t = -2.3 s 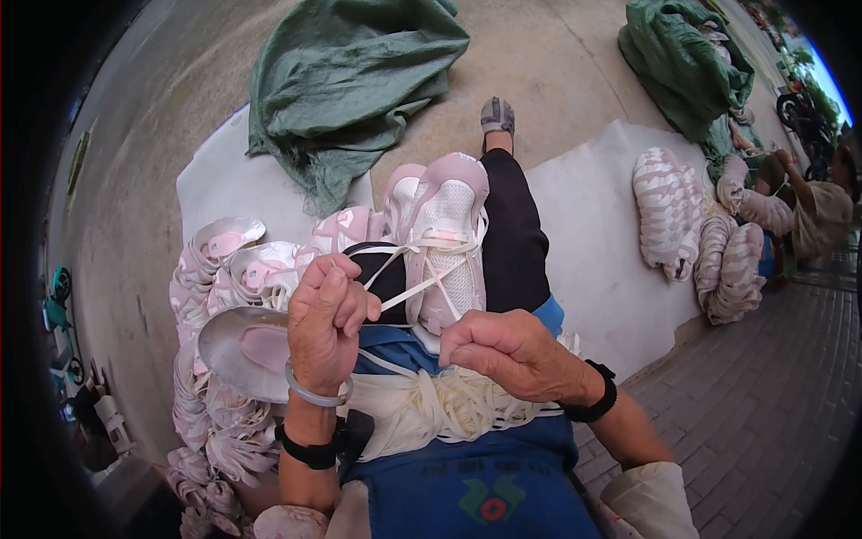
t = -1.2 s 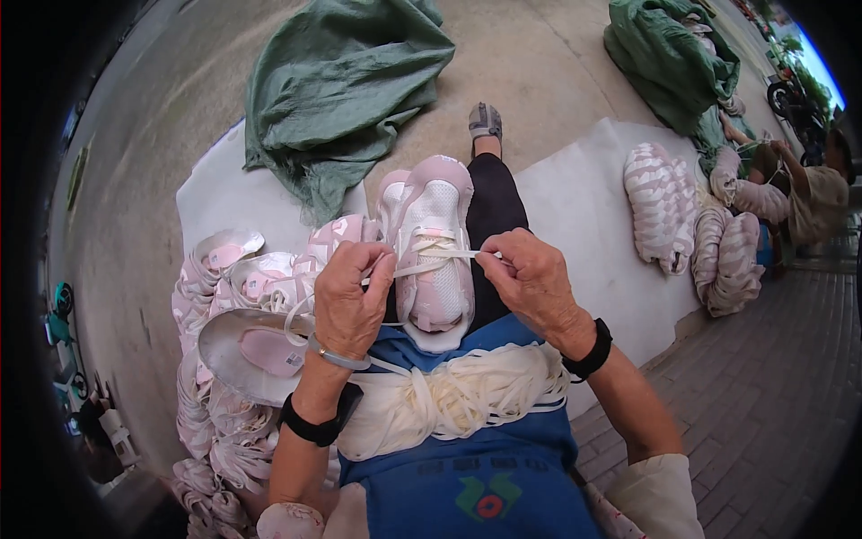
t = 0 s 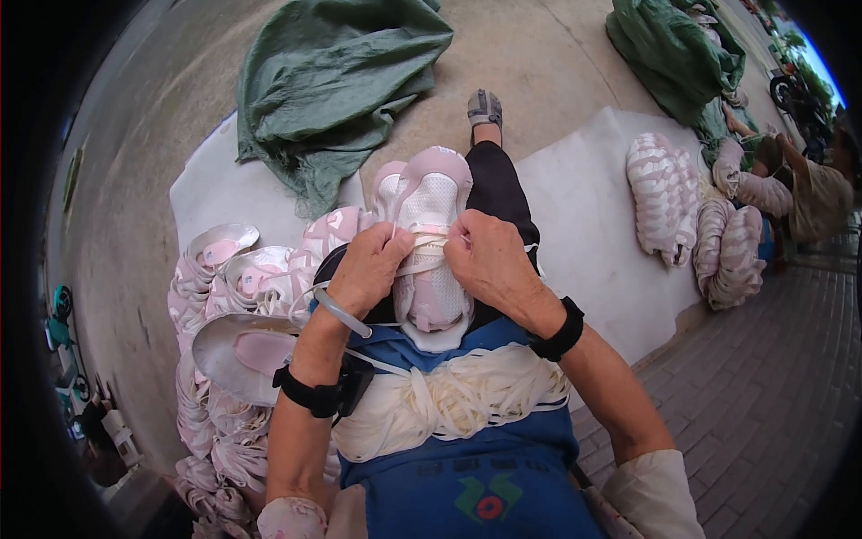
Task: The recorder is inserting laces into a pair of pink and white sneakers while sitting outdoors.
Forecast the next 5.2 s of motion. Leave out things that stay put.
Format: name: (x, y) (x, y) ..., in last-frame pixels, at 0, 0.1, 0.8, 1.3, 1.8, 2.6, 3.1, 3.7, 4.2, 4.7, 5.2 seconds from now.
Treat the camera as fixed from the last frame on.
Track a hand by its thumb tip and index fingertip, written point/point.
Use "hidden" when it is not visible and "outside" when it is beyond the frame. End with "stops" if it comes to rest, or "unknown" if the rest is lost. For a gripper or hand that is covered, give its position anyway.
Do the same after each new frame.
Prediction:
left hand: (414, 232)/(406, 251) (406, 233)/(397, 250) (390, 284)/(393, 284) (397, 284)/(384, 302) (382, 270)/(388, 267) (389, 263)/(392, 253) (402, 257)/(395, 248) (404, 288)/(393, 252) (388, 276)/(395, 251) (389, 278)/(398, 255) (399, 270)/(409, 260)
right hand: (457, 236)/(462, 240) (462, 238)/(467, 237) (476, 281)/(481, 272) (476, 266)/(482, 254) (499, 267)/(493, 273) (486, 280)/(481, 258) (482, 280)/(489, 266) (479, 275)/(478, 263) (474, 261)/(480, 260) (470, 260)/(475, 260) (465, 261)/(468, 256)

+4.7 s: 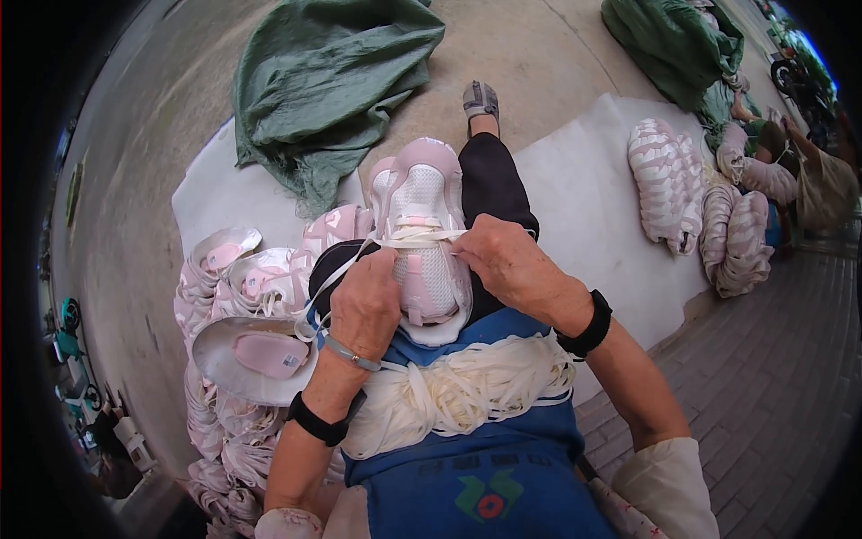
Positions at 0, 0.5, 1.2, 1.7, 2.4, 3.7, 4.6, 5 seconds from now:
left hand: (383, 274)/(392, 250) (392, 266)/(401, 255) (453, 342)/(454, 336) (410, 307)/(415, 298) (400, 285)/(401, 277) (404, 279)/(408, 272) (413, 274)/(413, 266) (413, 274)/(420, 263)
right hand: (465, 252)/(470, 252) (459, 253)/(462, 248) (455, 293)/(473, 264) (474, 271)/(468, 250) (452, 298)/(442, 277) (456, 283)/(453, 261) (469, 265)/(469, 245) (462, 269)/(459, 255)

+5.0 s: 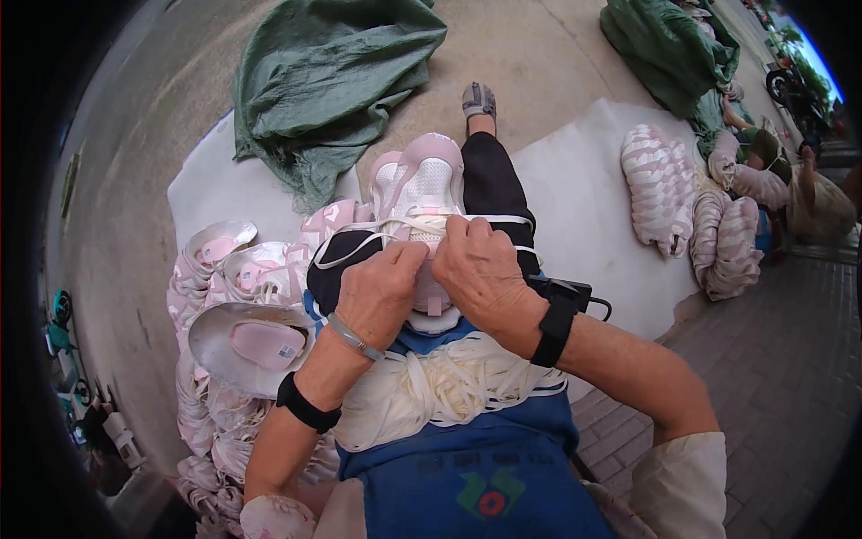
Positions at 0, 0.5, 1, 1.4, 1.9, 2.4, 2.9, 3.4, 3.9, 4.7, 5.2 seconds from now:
left hand: (414, 265)/(422, 254) (421, 255)/(418, 247) (415, 260)/(413, 253) (421, 252)/(417, 247) (439, 283)/(450, 263) (514, 366)/(522, 350) (413, 252)/(409, 246) (416, 258)/(413, 250) (416, 255)/(415, 248) (416, 258)/(413, 249) (360, 264)/(360, 285)
right hand: (461, 262)/(459, 249) (467, 252)/(466, 244) (445, 332)/(447, 325) (457, 264)/(460, 259) (478, 280)/(485, 271) (467, 270)/(457, 261) (454, 259)/(453, 250) (454, 257)/(454, 251) (446, 247)/(449, 249) (447, 256)/(444, 245) (413, 308)/(404, 288)

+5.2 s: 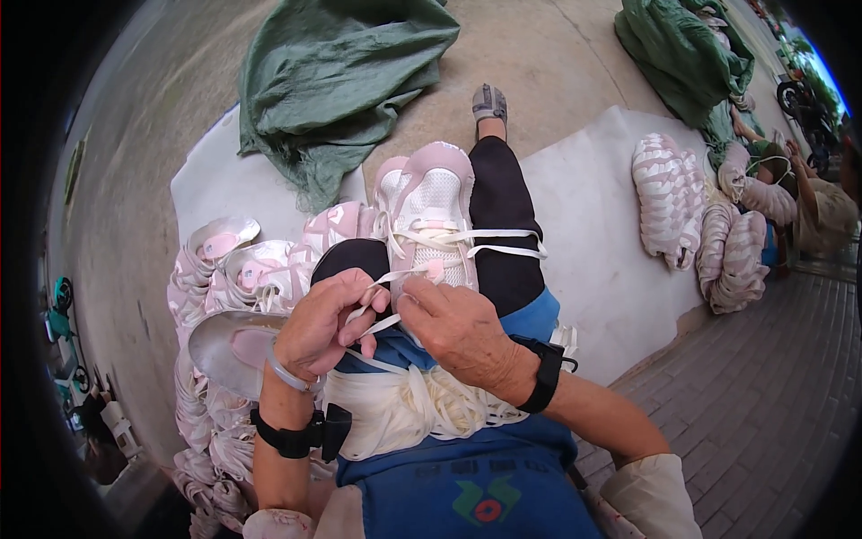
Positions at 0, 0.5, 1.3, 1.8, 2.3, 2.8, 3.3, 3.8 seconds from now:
left hand: (363, 278)/(363, 299) (347, 227)/(351, 251) (178, 265)/(180, 274) (86, 331)/(88, 345) (150, 287)/(160, 289) (418, 260)/(413, 252) (387, 256)/(376, 254) (413, 269)/(395, 269)
right hand: (417, 323)/(408, 303) (389, 362)/(386, 351) (429, 360)/(442, 358) (519, 329)/(529, 329) (556, 268)/(561, 271) (462, 259)/(468, 251) (477, 245)/(476, 241) (456, 273)/(459, 268)

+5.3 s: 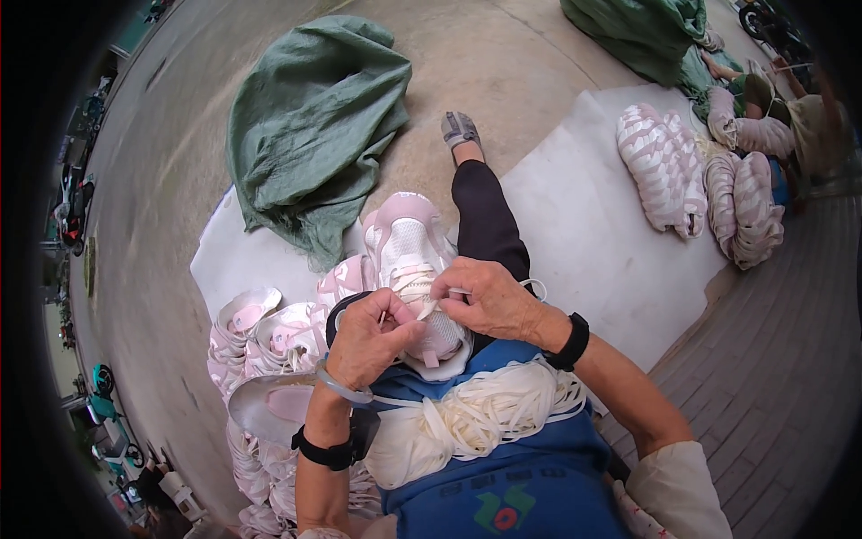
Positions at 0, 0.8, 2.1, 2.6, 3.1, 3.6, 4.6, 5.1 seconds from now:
left hand: (419, 328)/(406, 326) (389, 315)/(381, 302) (402, 322)/(401, 302) (400, 317)/(405, 306) (399, 320)/(399, 310) (389, 308)/(378, 310) (397, 310)/(388, 309) (404, 317)/(401, 313)
right hand: (445, 305)/(440, 297) (437, 301)/(437, 296) (452, 308)/(456, 297) (445, 320)/(452, 314) (457, 327)/(460, 321) (429, 337)/(430, 325) (449, 312)/(443, 295) (443, 312)/(449, 300)

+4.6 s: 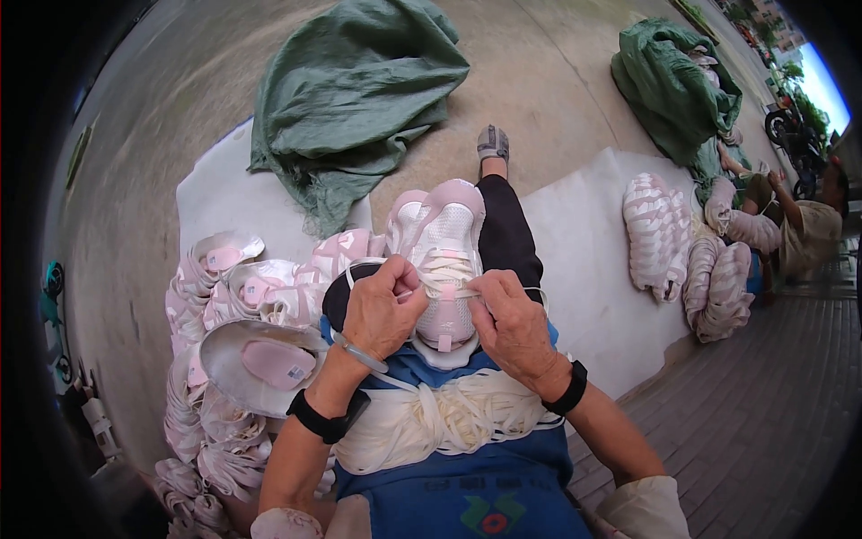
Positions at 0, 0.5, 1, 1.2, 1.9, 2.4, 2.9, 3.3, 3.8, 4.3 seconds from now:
white shoelace: (446, 275) (449, 272) (452, 279) (452, 278) (451, 280) (450, 278) (451, 276) (451, 273) (464, 276) (452, 275)
left hand: (421, 290)/(411, 287) (425, 299)/(426, 294) (425, 317)/(441, 302) (428, 321)/(443, 304) (414, 307)/(424, 281) (406, 292)/(404, 288) (397, 291)/(394, 274) (438, 293)/(439, 272) (453, 282)/(454, 275) (419, 282)/(421, 266)
right hand: (474, 304)/(475, 287) (466, 304)/(474, 294) (497, 328)/(500, 322) (509, 321)/(504, 306) (500, 317)/(503, 312) (489, 314)/(490, 297) (477, 296)/(477, 284) (470, 290)/(472, 284) (476, 289)/(471, 285) (472, 289)/(464, 284)

